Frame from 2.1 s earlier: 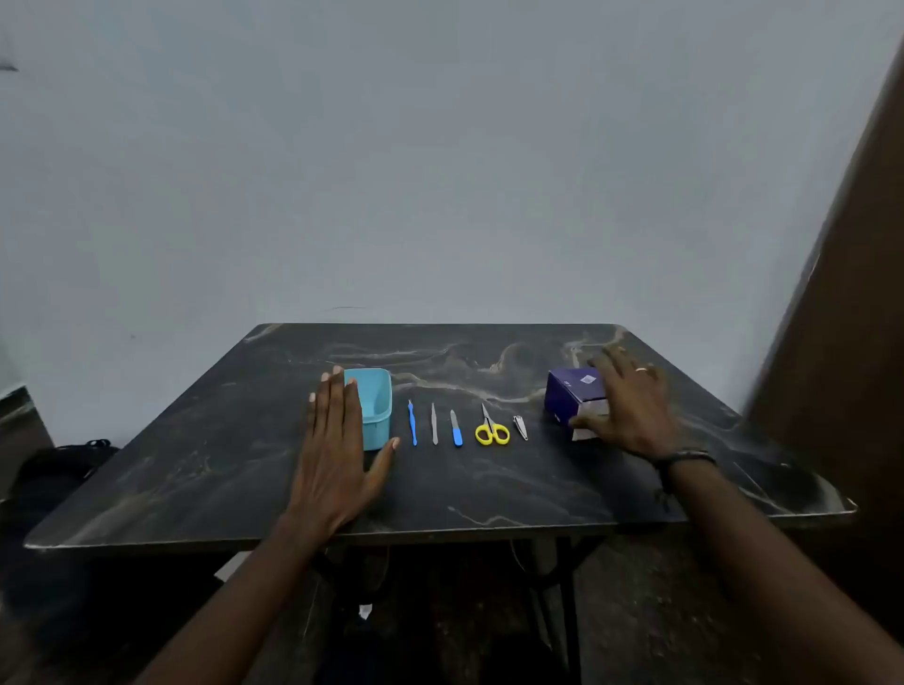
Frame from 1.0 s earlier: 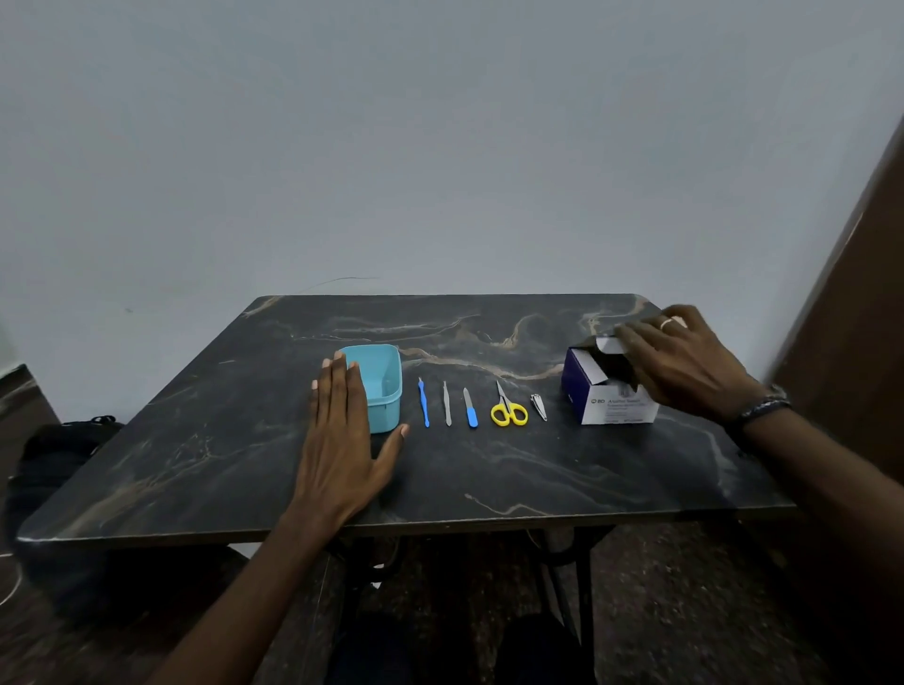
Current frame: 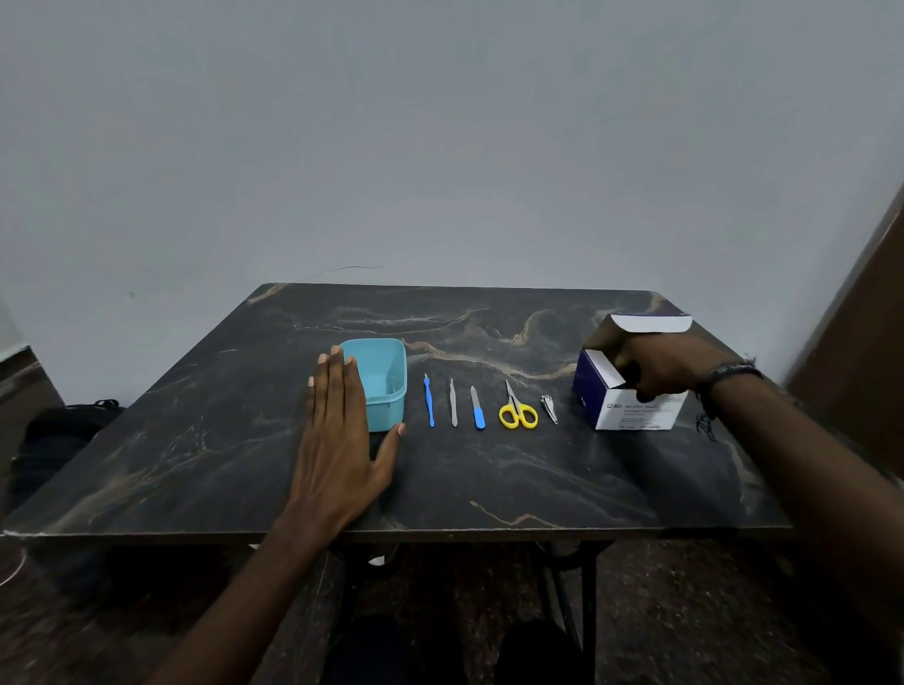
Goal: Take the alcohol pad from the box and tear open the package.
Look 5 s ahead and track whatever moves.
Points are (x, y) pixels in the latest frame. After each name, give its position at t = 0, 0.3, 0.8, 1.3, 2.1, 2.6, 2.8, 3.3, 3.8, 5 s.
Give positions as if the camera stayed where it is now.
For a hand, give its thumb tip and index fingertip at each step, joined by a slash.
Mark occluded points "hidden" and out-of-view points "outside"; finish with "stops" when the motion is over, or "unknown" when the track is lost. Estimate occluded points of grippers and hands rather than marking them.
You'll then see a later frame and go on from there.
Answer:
white printed alcohol pad packet: hidden hidden hidden (640, 363) (544, 359) (477, 330) (482, 315) (496, 323) (482, 322) (477, 323)
left hand: (402, 424)/(350, 357) (399, 423)/(349, 358) (398, 424)/(350, 358) (395, 424)/(349, 358) (397, 424)/(353, 360) (465, 360)/(456, 322) (475, 307)/(463, 273) (483, 322)/(481, 311) (470, 320)/(471, 308) (464, 323)/(467, 308)
right hand: (648, 398)/(635, 390) (649, 395)/(637, 386) (635, 374)/(628, 374) (653, 352)/(666, 363) (556, 358)/(547, 355) (479, 320)/(478, 320) (480, 314)/(491, 292) (501, 311)/(508, 306) (497, 317)/(496, 312) (525, 326)/(512, 322)

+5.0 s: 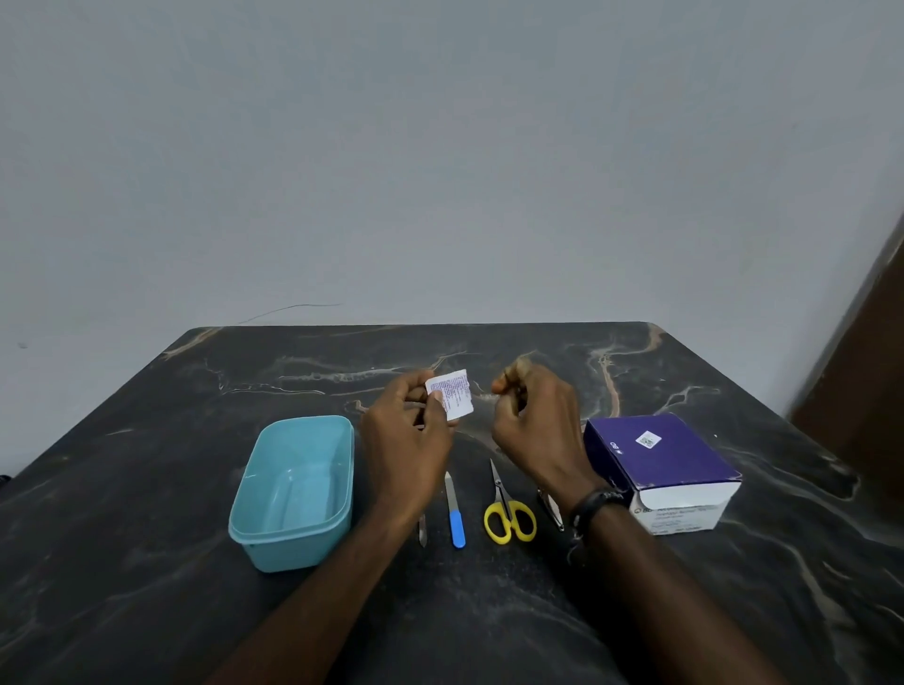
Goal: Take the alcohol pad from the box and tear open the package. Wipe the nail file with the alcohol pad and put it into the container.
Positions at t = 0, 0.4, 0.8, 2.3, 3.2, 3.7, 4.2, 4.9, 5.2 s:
white printed alcohol pad packet: (449, 394) (447, 396) (446, 398) (447, 402) (446, 385) (521, 409) (527, 431) stops
small white alcohol pad: hidden hidden hidden hidden hidden (554, 414) (526, 407) (482, 397) (479, 403)
left hand: (432, 395)/(435, 374) (429, 396)/(422, 378) (426, 396)/(422, 377) (428, 398)/(426, 378) (422, 394)/(416, 374) (413, 390)/(416, 356) (441, 384)/(433, 349) (404, 475)/(400, 458) (411, 491)/(402, 475)
right hand: (513, 395)/(496, 391) (473, 387)/(466, 396) (470, 392)/(461, 402) (474, 394)/(477, 403) (476, 387)/(472, 409) (541, 388)/(545, 395) (569, 361)/(566, 356) (476, 399)/(475, 393) (478, 403)/(477, 400)

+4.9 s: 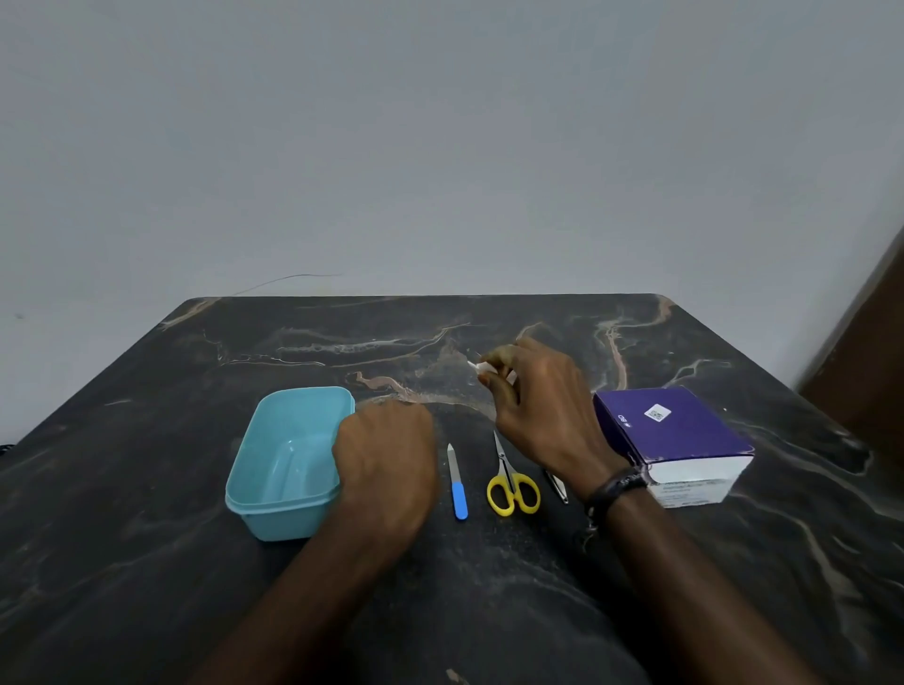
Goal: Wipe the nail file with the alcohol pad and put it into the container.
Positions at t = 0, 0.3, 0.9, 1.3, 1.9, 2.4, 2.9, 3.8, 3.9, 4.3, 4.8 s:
small white alcohol pad: (486, 369) (483, 374) (502, 365) (508, 360) (504, 349) (503, 350) (506, 353) (510, 351) (515, 348) (524, 342) (538, 340)
blue cuticle pusher: hidden hidden (444, 386) (486, 366) (492, 382) (493, 385) (494, 391) (496, 392) (499, 391) (502, 386) (512, 385)
left hand: (405, 447)/(401, 430) (413, 463)/(404, 447) (439, 431)/(438, 417) (484, 381)/(486, 400) (487, 396)/(491, 408) (484, 399)/(487, 416) (482, 397)/(486, 426) (486, 404)/(489, 418) (488, 403)/(490, 418) (489, 399)/(492, 411) (500, 399)/(503, 409)
right hand: (480, 370)/(479, 364) (482, 374)/(481, 371) (508, 359)/(502, 351) (515, 356)/(519, 341) (514, 357)/(529, 322) (519, 346)/(522, 329) (512, 350)/(497, 348) (512, 347)/(499, 348) (517, 344)/(504, 345) (526, 339)/(510, 340) (539, 334)/(524, 340)

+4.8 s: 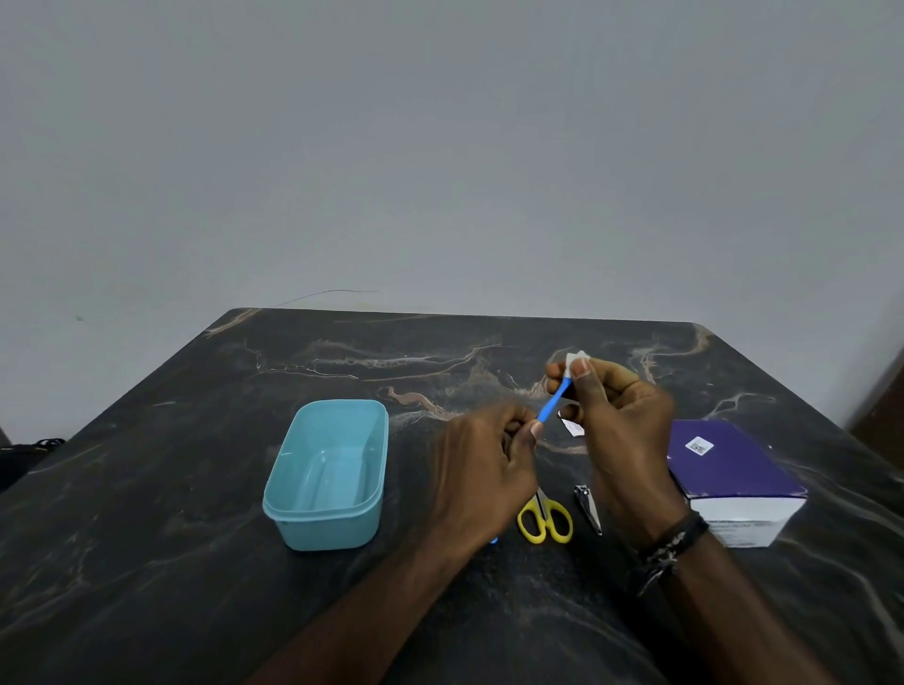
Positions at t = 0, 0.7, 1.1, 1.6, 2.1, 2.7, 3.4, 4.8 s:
small white alcohol pad: (576, 363) (491, 435) (496, 424) (489, 437) (493, 435) (490, 441) (490, 437) (539, 383)
blue cuticle pusher: (548, 408) (465, 385) (474, 392) (487, 406) (490, 403) (488, 408) (493, 412) (534, 401)
left hand: (535, 422)/(538, 431) (456, 361)/(458, 350) (468, 369)/(473, 357) (485, 378)/(491, 376) (491, 378)/(495, 380) (491, 377)/(492, 381) (497, 383)/(500, 386) (533, 427)/(539, 433)
right hand: (577, 357)/(562, 363) (492, 429)/(482, 442) (497, 414)/(481, 428) (489, 427)/(477, 444) (493, 421)/(480, 445) (486, 427)/(473, 454) (488, 423)/(471, 446) (542, 372)/(518, 390)

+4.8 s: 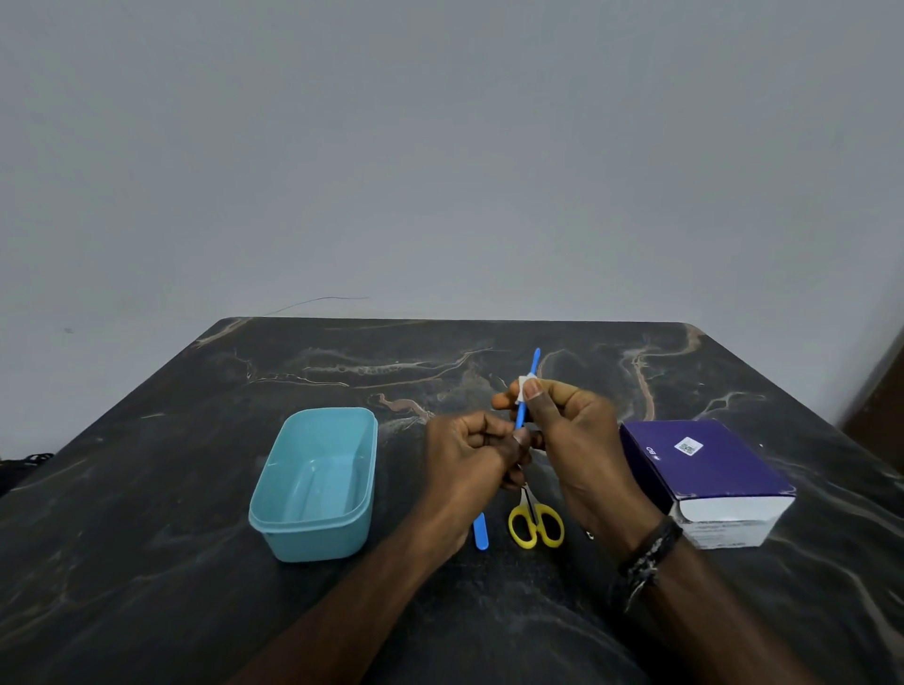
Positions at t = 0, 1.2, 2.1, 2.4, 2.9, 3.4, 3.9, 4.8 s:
small white alcohol pad: (527, 387) (534, 382) (467, 444) (479, 432) (469, 450) (465, 457) (468, 461) (524, 387)
blue cuticle pusher: (523, 405) (526, 402) (458, 394) (481, 413) (471, 411) (466, 413) (471, 416) (532, 377)
left hand: (522, 432)/(528, 438) (517, 418)/(527, 428) (460, 362)/(462, 378) (485, 382)/(486, 402) (472, 377)/(476, 395) (468, 377)/(474, 400) (477, 385)/(476, 406) (517, 419)/(513, 411)
right hand: (529, 376)/(506, 394) (538, 376)/(513, 387) (469, 436)/(459, 448) (481, 416)/(465, 425) (466, 431)/(456, 448) (463, 443)/(452, 462) (466, 445)/(456, 469) (530, 380)/(513, 381)

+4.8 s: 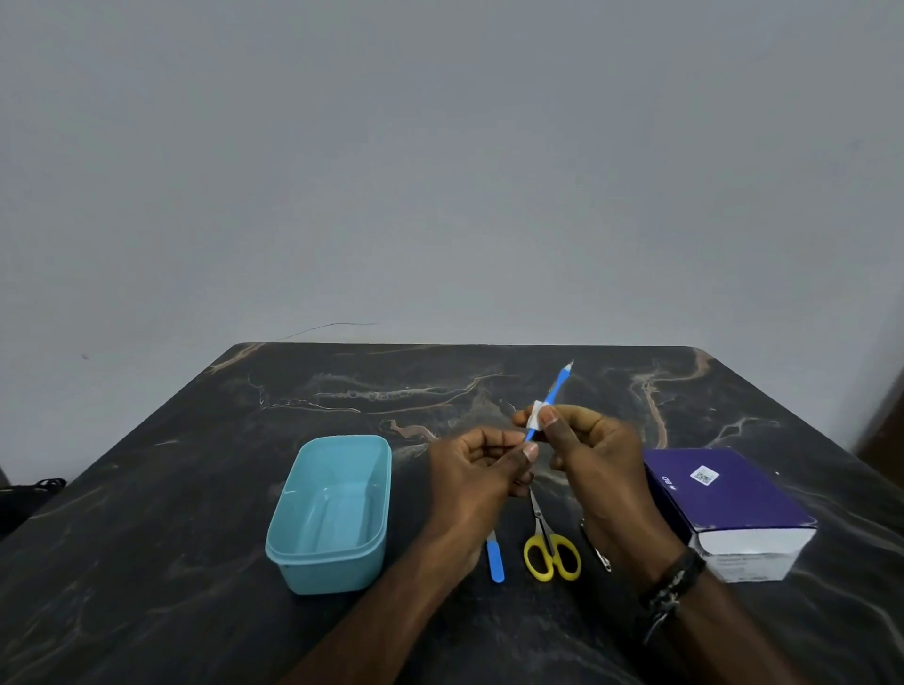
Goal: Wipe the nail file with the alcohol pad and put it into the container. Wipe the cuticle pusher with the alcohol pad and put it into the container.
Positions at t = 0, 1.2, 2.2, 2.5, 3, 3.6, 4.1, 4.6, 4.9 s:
small white alcohol pad: (538, 415) (543, 412) (538, 413) (541, 409) (531, 414) (553, 401) stops
blue cuticle pusher: (545, 405) (471, 372) (347, 519) stops
silver metal tweezers: (459, 569) (459, 569) (459, 569) (459, 569) (486, 489) (516, 399) (540, 405) (542, 415) (548, 418)
left hand: (532, 448)/(527, 440) (452, 354)/(447, 347) (321, 497)/(356, 471) (442, 484)/(453, 470) (465, 558)/(461, 521) (505, 417)/(498, 445) (533, 434)/(542, 429) (533, 442)/(544, 436) (537, 445)/(542, 440)
right hand: (544, 409)/(527, 409) (549, 403)/(532, 413) (542, 404)/(526, 415) (547, 403)/(538, 403) (535, 413)/(530, 403) (562, 396)/(561, 387) (563, 404)/(559, 394) stops

